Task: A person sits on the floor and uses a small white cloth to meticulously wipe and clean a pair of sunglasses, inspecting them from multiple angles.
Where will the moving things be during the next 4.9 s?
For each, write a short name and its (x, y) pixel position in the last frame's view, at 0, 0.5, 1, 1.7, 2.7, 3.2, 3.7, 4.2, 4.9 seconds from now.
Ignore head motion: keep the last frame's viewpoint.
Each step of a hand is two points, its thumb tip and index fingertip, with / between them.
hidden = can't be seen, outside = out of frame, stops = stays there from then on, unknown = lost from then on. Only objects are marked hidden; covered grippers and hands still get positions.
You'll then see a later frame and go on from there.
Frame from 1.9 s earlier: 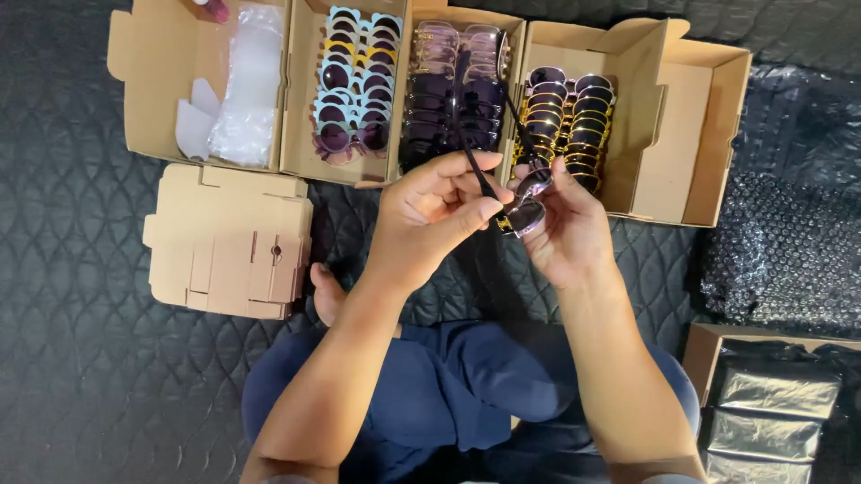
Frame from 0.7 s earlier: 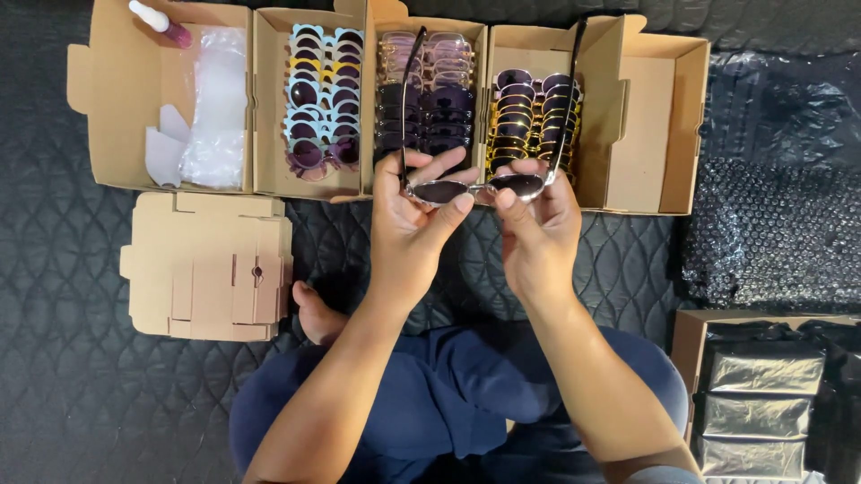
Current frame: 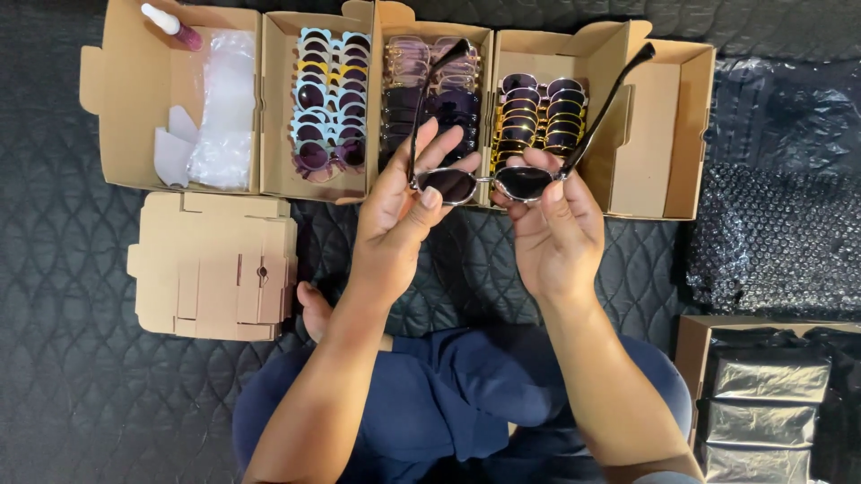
oval metal-rimmed sunglasses with black arms: (486, 180) (496, 180) (491, 183) (502, 173) (489, 171) (489, 181) (483, 175) (485, 220) (429, 175)
left hand: (438, 190)/(433, 125) (442, 189)/(443, 131) (473, 202)/(440, 142) (419, 186)/(439, 157) (410, 192)/(438, 148) (463, 195)/(446, 153) (433, 189)/(432, 155) (480, 243)/(492, 208) (444, 188)/(420, 144)
right hand: (556, 183)/(533, 151) (530, 199)/(548, 157) (511, 204)/(545, 157) (573, 195)/(573, 151) (561, 176)/(550, 147) (511, 189)/(541, 151) (546, 187)/(562, 172) (526, 189)/(540, 170) (520, 183)/(535, 166)

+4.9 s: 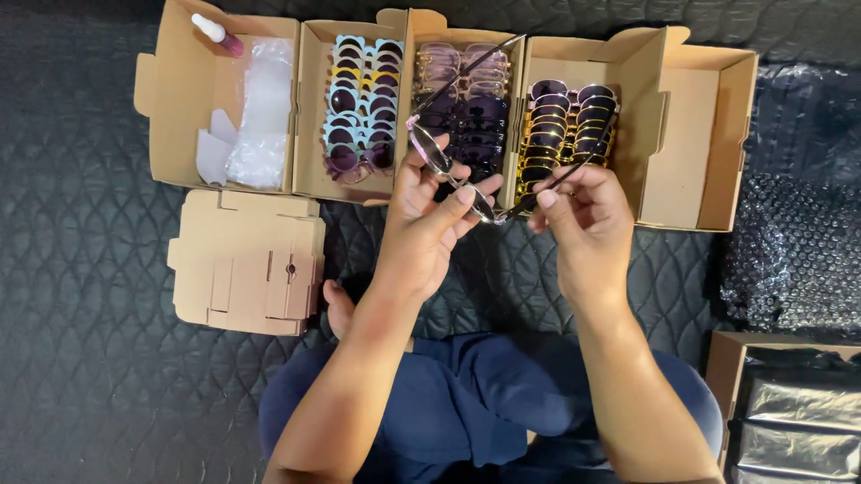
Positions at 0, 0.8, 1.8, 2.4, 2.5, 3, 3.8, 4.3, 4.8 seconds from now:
oval metal-rimmed sunglasses with black arms: (455, 179) (490, 193) (470, 194) (466, 198) (471, 204) (487, 186) (560, 183) (515, 197) (559, 181)
left hand: (470, 191)/(447, 148) (486, 197)/(478, 159) (450, 178)/(446, 164) (460, 195)/(442, 173) (461, 198)/(438, 155) (472, 190)/(443, 176) (468, 188)/(467, 169) (503, 205)/(503, 188) (468, 187)/(461, 180)
right hand: (546, 189)/(562, 172) (509, 215)/(511, 189) (562, 191)/(568, 179) (566, 195)/(574, 187) (573, 194)/(581, 186) (545, 197)/(529, 175) (567, 180)/(554, 160) (520, 199)/(511, 217) (567, 175)/(545, 182)

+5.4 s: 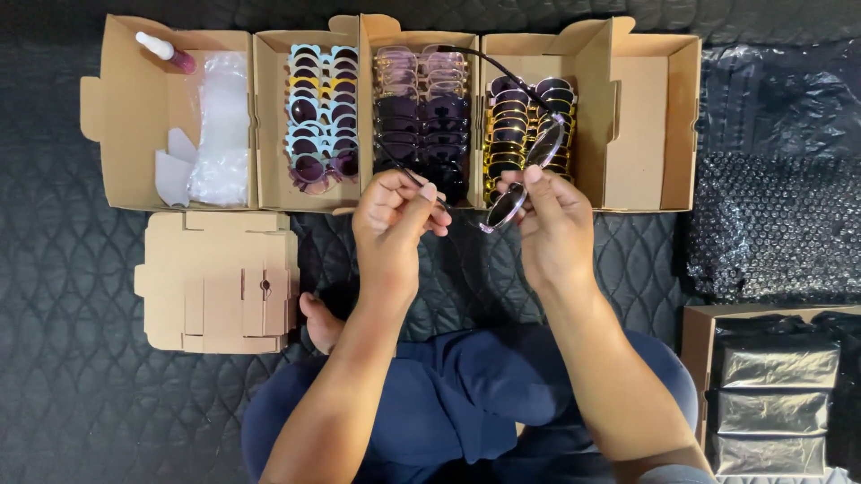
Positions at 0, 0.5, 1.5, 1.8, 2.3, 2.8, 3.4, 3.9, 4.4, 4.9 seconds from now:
oval metal-rimmed sunglasses with black arms: (523, 175) (510, 186) (500, 183) (486, 184) (478, 199) (497, 284) (534, 372) (482, 301) (477, 285) (484, 284)
small white cleaning cloth: (171, 179) (171, 179) (171, 179) (171, 179) (171, 179) (171, 179) (171, 179) (171, 179) (167, 159) (169, 166)
left hand: (428, 188)/(425, 186) (443, 194)/(440, 188) (420, 202)/(430, 198) (398, 191)/(411, 190) (376, 187)/(397, 200) (453, 324)/(456, 306) (479, 371)/(484, 339) (139, 178)/(140, 163) (144, 166)/(153, 143) (130, 162)/(141, 169)
right hand: (529, 169)/(509, 177) (511, 180)/(494, 189) (556, 186)/(565, 129) (526, 190)/(556, 136) (521, 215)/(535, 183) (542, 305)/(563, 246) (530, 389)/(549, 376) (487, 331)/(502, 321) (487, 311)/(499, 304) (485, 309)/(499, 299)

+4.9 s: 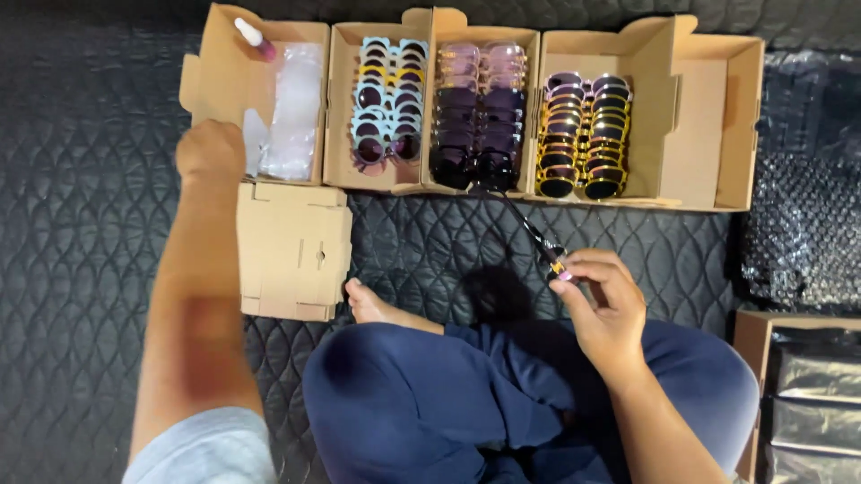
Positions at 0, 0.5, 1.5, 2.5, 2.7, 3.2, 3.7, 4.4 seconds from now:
oval metal-rimmed sunglasses with black arms: (550, 255) (573, 245) (574, 169) (592, 180) (584, 183) (577, 189) (582, 179) (593, 175)
small white cleaning cloth: (248, 145) (248, 95) (513, 183) (523, 178) (549, 196) (480, 161) (457, 152) (561, 214)
left hand: (217, 139)/(223, 146) (222, 117)/(206, 118) (522, 201)/(519, 182) (537, 193)/(526, 170) (566, 223)/(557, 199) (462, 152)/(473, 152) (447, 150)/(453, 149) (575, 227)/(559, 210)
right hand: (550, 280)/(565, 271) (580, 268)/(595, 259) (543, 214)/(563, 186) (581, 191)/(565, 181) (581, 197)/(560, 189) (584, 200)/(559, 193) (583, 203)/(562, 187) (594, 196)/(570, 180)

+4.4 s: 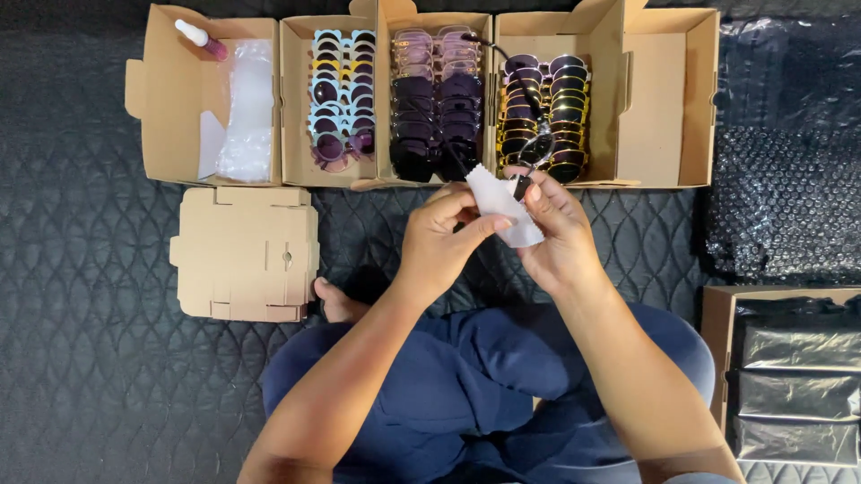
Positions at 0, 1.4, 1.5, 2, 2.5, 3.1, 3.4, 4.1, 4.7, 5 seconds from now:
oval metal-rimmed sunglasses with black arms: (527, 168) (520, 174) (525, 175) (532, 174) (512, 184) (538, 168) (539, 170) (513, 180) (540, 170) (537, 172)
small white cleaning cloth: (502, 208) (492, 204) (506, 209) (461, 182) (398, 148) (492, 199) (477, 196) (413, 153) (483, 199) (451, 175)
left hand: (511, 222)/(496, 206) (495, 207)/(483, 196) (508, 220)/(497, 207) (456, 178)/(461, 175) (379, 148)/(391, 150) (504, 210)/(492, 200) (473, 196)/(472, 195) (397, 153)/(405, 151) (491, 200)/(485, 197) (442, 169)/(446, 164)
right hand: (530, 189)/(511, 173) (530, 188)/(509, 178) (529, 186)/(508, 175) (525, 196)/(518, 175) (527, 193)/(498, 187) (528, 190)/(522, 167) (522, 197)/(518, 173) (522, 194)/(499, 185) (511, 195)/(521, 164) (518, 197)/(519, 171)

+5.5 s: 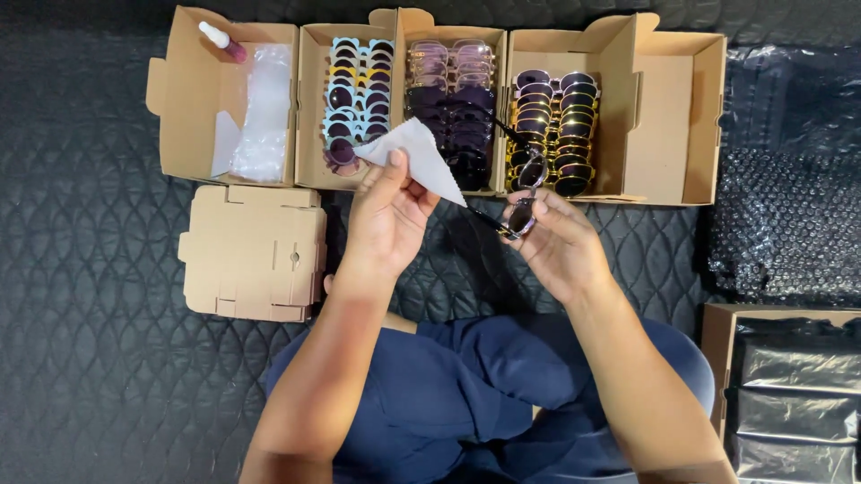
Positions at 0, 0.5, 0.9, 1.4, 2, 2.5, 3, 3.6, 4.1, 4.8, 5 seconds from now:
oval metal-rimmed sunglasses with black arms: (527, 192) (547, 174) (550, 177) (528, 191) (546, 173) (548, 181) (525, 189) (544, 174) (531, 187) (536, 179) (546, 177)
small white cleaning cloth: (416, 156) (501, 208) (485, 198) (418, 153) (490, 202) (473, 185) (425, 156) (502, 206) (428, 157) (491, 200) (503, 203)
left hand: (397, 153)/(408, 157) (506, 210)/(496, 199) (485, 196)/(481, 193) (390, 140)/(406, 151) (489, 202)/(483, 194) (468, 180)/(467, 174) (403, 149)/(412, 158) (501, 208)/(494, 204) (402, 145)/(415, 154) (493, 207)/(486, 196) (510, 216)/(497, 202)
right hand: (536, 205)/(512, 195) (531, 200)/(528, 177) (516, 205)/(528, 174) (536, 204)/(513, 192) (530, 202)/(528, 178) (517, 206)/(529, 175) (534, 202)/(512, 192) (529, 197)/(524, 176) (531, 205)/(515, 191) (529, 200)/(515, 183) (535, 198)/(532, 176)

